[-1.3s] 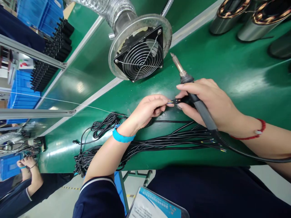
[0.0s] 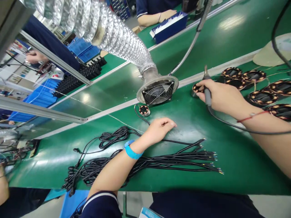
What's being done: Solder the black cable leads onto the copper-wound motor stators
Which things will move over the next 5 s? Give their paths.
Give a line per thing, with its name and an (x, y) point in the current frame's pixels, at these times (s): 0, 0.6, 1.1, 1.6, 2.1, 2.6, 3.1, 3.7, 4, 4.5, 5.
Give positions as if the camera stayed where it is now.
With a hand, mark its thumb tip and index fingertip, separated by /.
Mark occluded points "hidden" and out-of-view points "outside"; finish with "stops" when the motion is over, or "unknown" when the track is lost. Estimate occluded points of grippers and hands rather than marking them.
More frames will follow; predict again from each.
soldering iron: (208, 92) (194, 130) (196, 132) (197, 131) (196, 131) (207, 123) (226, 125) (224, 126) (223, 125) (217, 124) (211, 127)
copper-wound motor stator: (198, 90) (185, 128) (185, 128) (186, 127) (185, 127) (193, 121) stops
black power cable: (170, 141) (170, 141) (170, 141) (170, 141) (170, 141) (176, 141) (183, 130) (182, 130) (181, 128) (181, 126) (177, 135)
thin silver solder wire: (93, 108) (93, 108) (93, 108) (93, 108) (93, 108) (93, 108) (93, 108) (93, 108) (93, 108) (93, 108) (104, 112)
left hand: (175, 124)/(177, 128) (175, 124)/(171, 127) (173, 130)/(173, 133) (172, 117)/(171, 122) (182, 123)/(176, 128) (184, 138)/(181, 133) (183, 133)/(178, 133) (182, 132)/(177, 131) (181, 129)/(178, 130) (182, 130)/(177, 128) (184, 122)/(175, 125)
right hand: (196, 93)/(196, 87) (182, 133)/(179, 122) (183, 133)/(182, 120) (184, 132)/(183, 121) (182, 132)/(180, 121) (195, 126)/(191, 112) (205, 122)/(205, 111) (197, 124)/(201, 111) (197, 124)/(203, 109) (192, 124)/(199, 108) (187, 126)/(190, 112)

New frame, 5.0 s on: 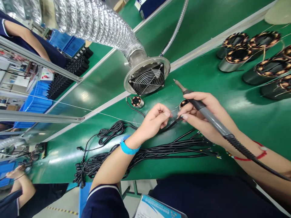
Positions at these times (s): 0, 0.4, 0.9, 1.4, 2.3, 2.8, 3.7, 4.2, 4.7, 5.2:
soldering iron: (206, 113) (201, 114) (224, 111) (220, 122) (215, 124) (211, 121) (194, 111) (197, 113) (198, 112) (200, 111)
black power cable: (169, 126) (169, 125) (170, 116) (171, 112) (172, 112) (171, 111) (172, 111) (171, 114) stops
thin silver solder wire: (91, 111) (91, 108) (94, 113) (107, 114) (113, 114) (112, 114) (99, 111) (99, 103) (103, 115) (106, 118)
left hand: (176, 111)/(168, 114) (179, 118)/(171, 120) (174, 113)/(170, 115) (173, 110)/(171, 113) (174, 109)/(170, 113) (177, 109)/(170, 112) (173, 108)/(170, 111) (174, 113)/(173, 117) (173, 114)/(171, 116) (172, 114)/(170, 115)
right hand: (180, 114)/(183, 98) (180, 117)/(181, 103) (196, 108)/(197, 90) (208, 122)/(208, 119) (203, 124)/(203, 121) (197, 122)/(193, 110) (182, 111)/(175, 97) (178, 111)/(175, 98) (182, 109)/(175, 99) (180, 108)/(174, 99)

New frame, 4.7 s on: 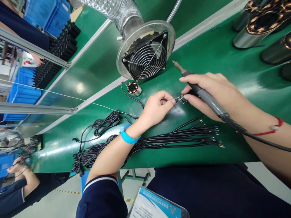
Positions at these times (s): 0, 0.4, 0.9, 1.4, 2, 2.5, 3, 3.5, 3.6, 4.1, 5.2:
soldering iron: (206, 97) (207, 96) (230, 95) (228, 117) (224, 116) (224, 111) (208, 97) (197, 105) (200, 104) (205, 101) (231, 124)
copper-wound motor stator: (193, 94) (193, 93) (192, 92) (192, 92) (192, 92) (192, 92) (189, 94) (186, 92) (186, 92) (187, 91) (192, 92)
thin silver solder wire: (91, 103) (96, 107) (97, 104) (105, 103) (108, 106) (108, 105) (106, 104) (102, 105) (101, 104) (98, 94) (105, 104)
left hand: (175, 101)/(172, 104) (173, 102)/(171, 102) (172, 101)/(170, 103) (173, 102)/(171, 104) (174, 100)/(170, 101) (173, 99)/(170, 101) (174, 99)/(170, 101) (172, 98)/(173, 101) (173, 97)/(174, 100) (175, 100)/(179, 101) (172, 104)/(174, 105)
right hand: (186, 94)/(178, 82) (183, 94)/(177, 82) (204, 96)/(203, 78) (209, 116)/(209, 106) (208, 117)/(209, 112) (207, 113)/(203, 103) (189, 98)/(183, 81) (183, 100)/(180, 88) (183, 101)/(180, 87) (184, 97)/(181, 82) (216, 125)/(211, 120)

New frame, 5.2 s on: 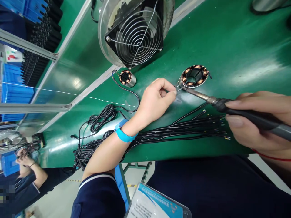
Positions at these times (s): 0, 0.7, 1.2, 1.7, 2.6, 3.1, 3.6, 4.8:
soldering iron: (243, 113) (243, 105) (212, 84) (205, 81) (206, 86) (211, 83) (207, 85) (198, 94)
copper-wound motor stator: (194, 77) (194, 77) (191, 79) (190, 80) (189, 85) (189, 89) (189, 86) (184, 90)
black power cable: (175, 91) (175, 88) (174, 90) (169, 87) (174, 90) (173, 89) (172, 90) (169, 89)
thin silver solder wire: (91, 97) (94, 97) (86, 96) (69, 104) stops
left hand: (171, 93)/(172, 94) (173, 93)/(174, 93) (172, 93)/(172, 93) (170, 89)/(166, 91) (178, 87)/(175, 93) (173, 88)/(170, 93) (182, 87)/(169, 93) (169, 90)/(165, 95)
right hand: (224, 115)/(217, 109) (217, 111)/(213, 95) (190, 86)/(178, 69) (183, 89)/(176, 68) (183, 87)/(178, 66) (183, 84)/(178, 68) (182, 86)/(175, 73) (179, 88)/(170, 86)

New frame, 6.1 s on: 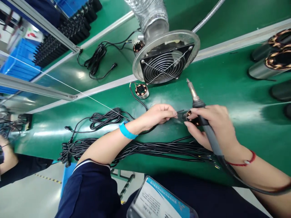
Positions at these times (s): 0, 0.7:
soldering iron: (206, 124) (205, 118)
right hand: (186, 118)/(186, 111) (188, 112)/(186, 104)

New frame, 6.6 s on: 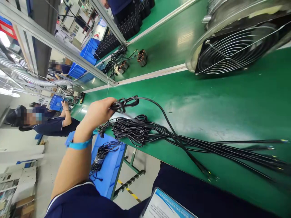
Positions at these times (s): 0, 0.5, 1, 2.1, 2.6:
black power cable: (130, 102) (151, 101) (162, 102) (155, 98) (155, 98)
thin silver solder wire: (107, 79) (107, 79) (107, 79) (107, 79) (142, 72)
left hand: (111, 108)/(117, 104) (184, 141)/(184, 136) (220, 126)/(213, 124) (232, 108)/(227, 111) (237, 111)/(221, 115)

